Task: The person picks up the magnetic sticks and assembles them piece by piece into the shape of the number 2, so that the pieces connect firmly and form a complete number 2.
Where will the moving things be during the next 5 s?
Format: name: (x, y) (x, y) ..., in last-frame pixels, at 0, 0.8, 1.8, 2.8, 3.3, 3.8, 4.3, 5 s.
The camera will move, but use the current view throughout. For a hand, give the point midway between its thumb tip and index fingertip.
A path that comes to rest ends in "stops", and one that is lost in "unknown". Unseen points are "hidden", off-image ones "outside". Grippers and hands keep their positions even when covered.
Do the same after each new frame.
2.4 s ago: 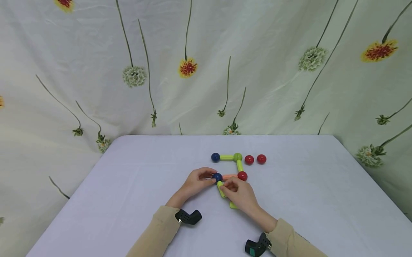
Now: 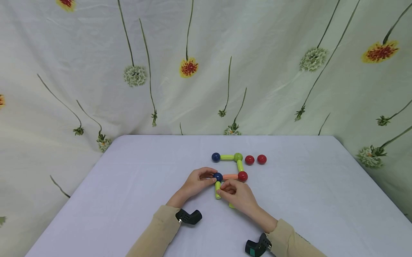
right hand: (211, 190) (230, 170) (251, 159) (253, 158) (253, 157) (253, 158) (254, 159) (250, 160)

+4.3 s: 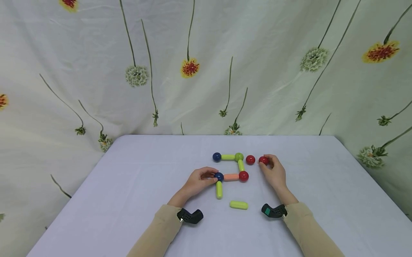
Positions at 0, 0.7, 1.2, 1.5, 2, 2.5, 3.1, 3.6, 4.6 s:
red magnetic ball: (263, 161) (259, 162) (249, 164) (242, 170) (238, 176) (231, 187) (227, 196) (224, 200) (222, 200)
right hand: (255, 159) (250, 160) (240, 162) (234, 167) (229, 174) (221, 185) (218, 194) (215, 198) (213, 198)

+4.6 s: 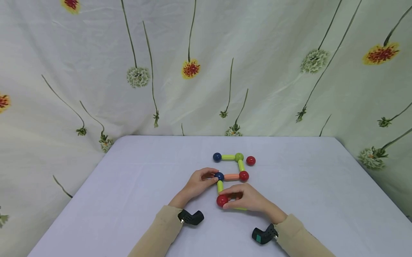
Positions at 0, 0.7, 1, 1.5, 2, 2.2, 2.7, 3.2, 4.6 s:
left hand: (210, 174) (210, 175) (210, 174) (210, 174) (210, 174) (209, 174) (209, 176) (211, 184) (213, 200)
right hand: (213, 199) (212, 200) (212, 200) (213, 199) (217, 197) (220, 197) (225, 196) (228, 199) (228, 204)

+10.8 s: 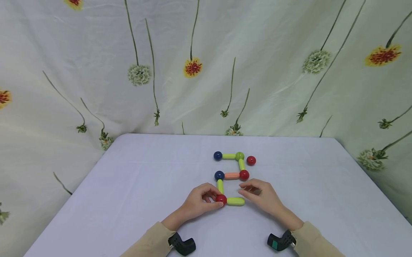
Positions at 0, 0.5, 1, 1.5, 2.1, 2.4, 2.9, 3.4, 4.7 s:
red magnetic ball: (251, 161) (251, 161) (251, 161) (251, 161) (251, 161) (252, 160) (251, 161) (254, 161) (256, 172)
right hand: (231, 189) (238, 178) (243, 167) (243, 161) (242, 158) (242, 159) (243, 159) (246, 159) (247, 170)

